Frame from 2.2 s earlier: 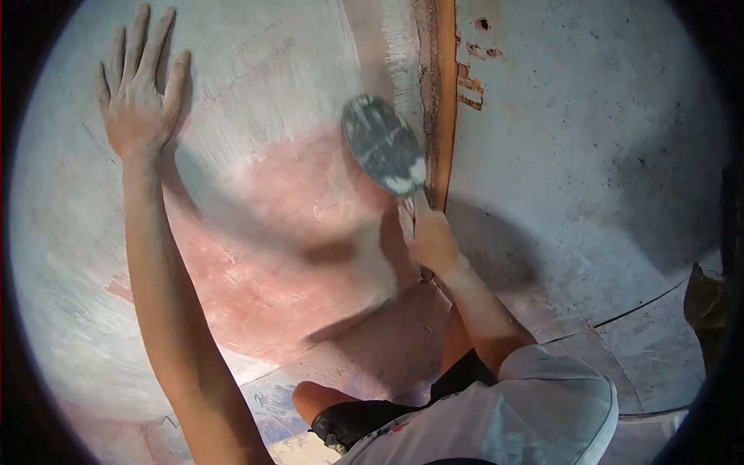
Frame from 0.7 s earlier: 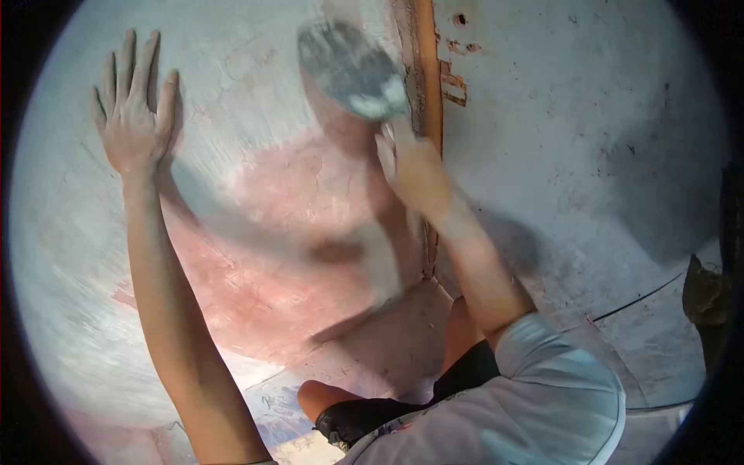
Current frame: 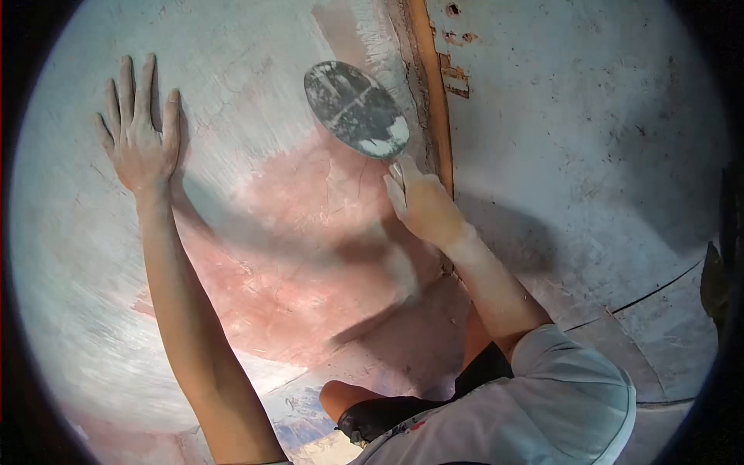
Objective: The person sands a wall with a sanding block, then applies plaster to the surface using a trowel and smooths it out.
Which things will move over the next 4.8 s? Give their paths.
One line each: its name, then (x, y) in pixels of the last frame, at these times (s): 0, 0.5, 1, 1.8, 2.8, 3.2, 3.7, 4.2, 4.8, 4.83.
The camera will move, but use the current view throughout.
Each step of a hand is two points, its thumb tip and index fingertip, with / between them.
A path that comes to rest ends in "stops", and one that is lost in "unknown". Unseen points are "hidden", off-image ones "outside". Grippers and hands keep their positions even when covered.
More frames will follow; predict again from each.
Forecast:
oval metal trowel: (358, 113) (348, 87) (391, 175) (376, 134) (372, 109) (370, 104) (386, 131) (386, 148) (357, 65) (352, 49)
left hand: (173, 91)/(153, 52) (174, 91)/(153, 52) (178, 98)/(155, 59) (201, 138)/(176, 104) stops
right hand: (386, 177)/(393, 162) (376, 158)/(388, 144) (414, 233)/(418, 215) (404, 197)/(399, 179) (404, 173)/(401, 167) (410, 163)/(409, 161) (411, 188)/(413, 184) (415, 194)/(411, 186) (396, 135)/(393, 132) (393, 129)/(390, 125)

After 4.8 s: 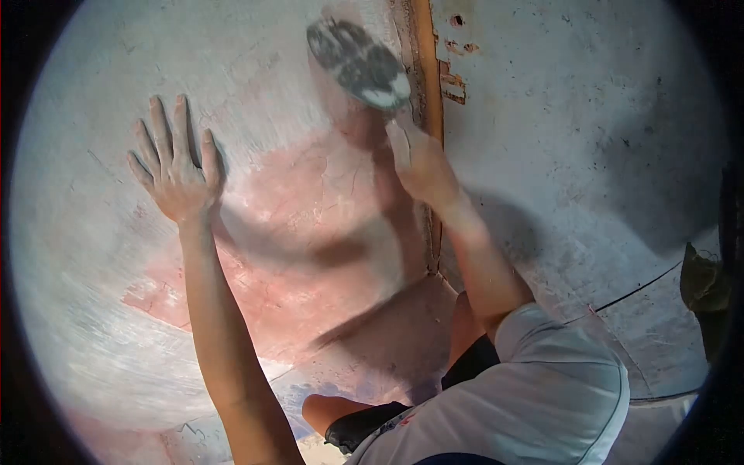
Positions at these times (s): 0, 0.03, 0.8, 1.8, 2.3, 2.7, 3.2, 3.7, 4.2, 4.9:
oval metal trowel: (360, 66) (356, 51) (373, 108) (355, 55) (354, 45) (355, 44) (350, 18) (385, 153) (379, 131) (387, 143)
right hand: (393, 136)/(390, 133) (391, 130)/(388, 126) (405, 171)/(401, 164) (391, 129)/(389, 127) (392, 121)/(390, 123) (392, 111)/(392, 113) (389, 94)/(389, 84) (409, 202)/(408, 184) (409, 191)/(407, 175) (412, 193)/(410, 179)

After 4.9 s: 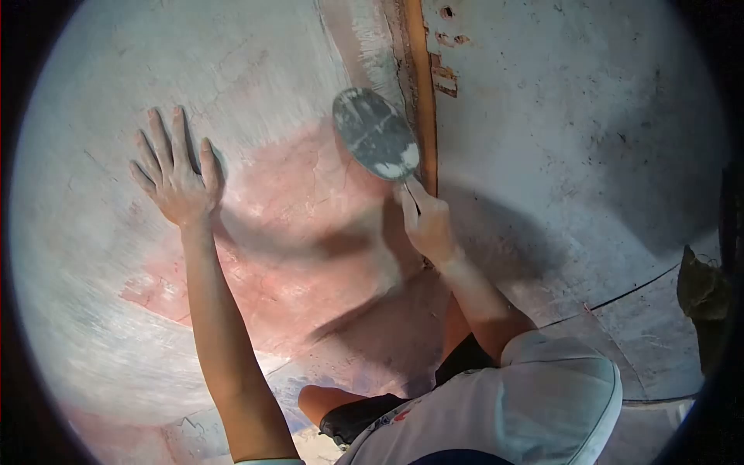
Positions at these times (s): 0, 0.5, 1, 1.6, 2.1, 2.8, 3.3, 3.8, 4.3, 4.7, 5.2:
oval metal trowel: (378, 137) (377, 134) (369, 94) (373, 143) (370, 115) (364, 72) (368, 86) (369, 94) (365, 78) (364, 93) (354, 71)
right hand: (402, 187)/(401, 173) (405, 186)/(404, 173) (401, 155)/(399, 147) (400, 193)/(397, 184) (399, 172)/(398, 160) (401, 138)/(396, 131) (404, 145)/(399, 134) (405, 153)/(402, 140) (401, 136)/(398, 123) (398, 153)/(394, 135) (393, 133)/(387, 118)

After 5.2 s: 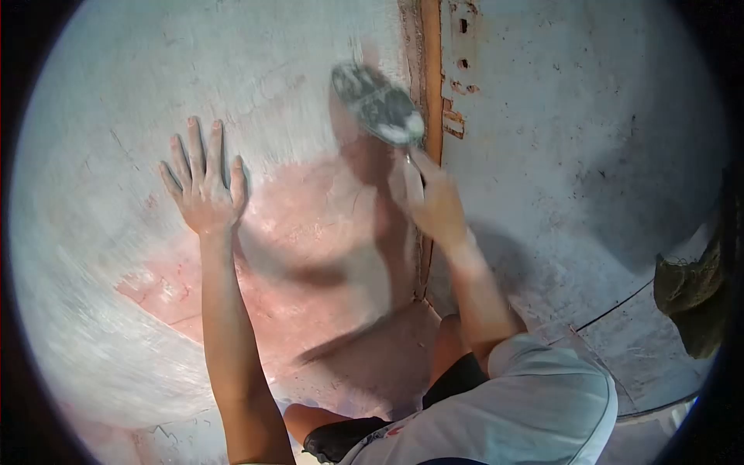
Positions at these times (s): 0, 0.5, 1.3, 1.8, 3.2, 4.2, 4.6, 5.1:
oval metal trowel: (379, 107) (376, 77) (389, 96) (390, 109) (398, 163) (397, 144) (398, 170) (398, 172)
right hand: (408, 166)/(403, 152) (403, 138)/(400, 131) (413, 155)/(410, 147) (417, 166)/(414, 161) (418, 213)/(417, 207) (411, 193)/(409, 196) (409, 214)/(405, 217) (409, 219)/(405, 216)

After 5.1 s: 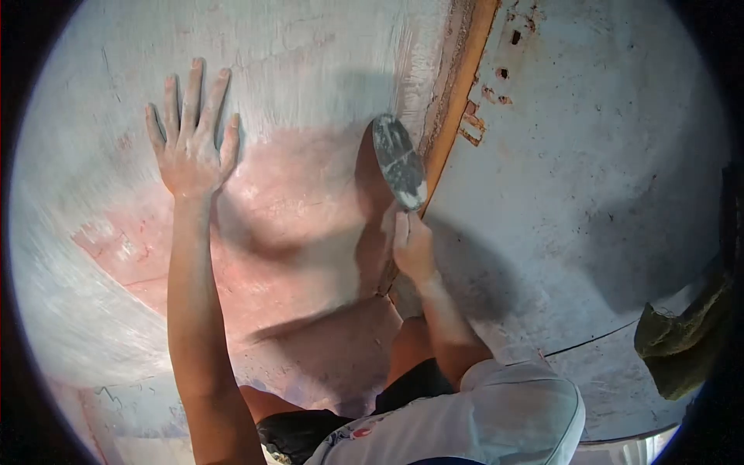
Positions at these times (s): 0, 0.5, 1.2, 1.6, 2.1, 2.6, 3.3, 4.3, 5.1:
oval metal trowel: (400, 164) (399, 154) (417, 60) (409, 94) (414, 87) (415, 62) (404, 135) (408, 101) (405, 137)
right hand: (401, 214)/(396, 211) (400, 201)/(395, 198) (410, 139)/(410, 136) (412, 160)/(410, 150) (418, 151)/(417, 150) (413, 132)/(407, 136) (414, 189)/(409, 186) (407, 167)/(405, 166) (413, 197)/(408, 187)

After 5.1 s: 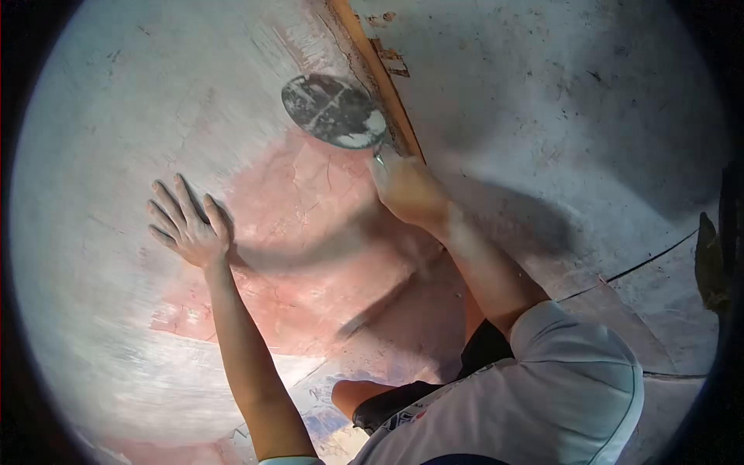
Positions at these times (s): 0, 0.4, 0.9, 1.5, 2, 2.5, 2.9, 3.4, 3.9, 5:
oval metal trowel: (336, 114) (329, 116) (376, 191) (431, 294) (384, 166) (358, 132) (352, 133) (345, 124) (332, 106) (298, 58)
right hand: (376, 163)/(370, 156) (360, 169)/(365, 166) (411, 246)/(405, 228) (465, 321)/(458, 297) (428, 216)/(425, 180) (390, 179)/(391, 148) (389, 181)/(389, 148) (387, 171)/(386, 132) (378, 153)/(377, 112) (354, 117)/(349, 70)

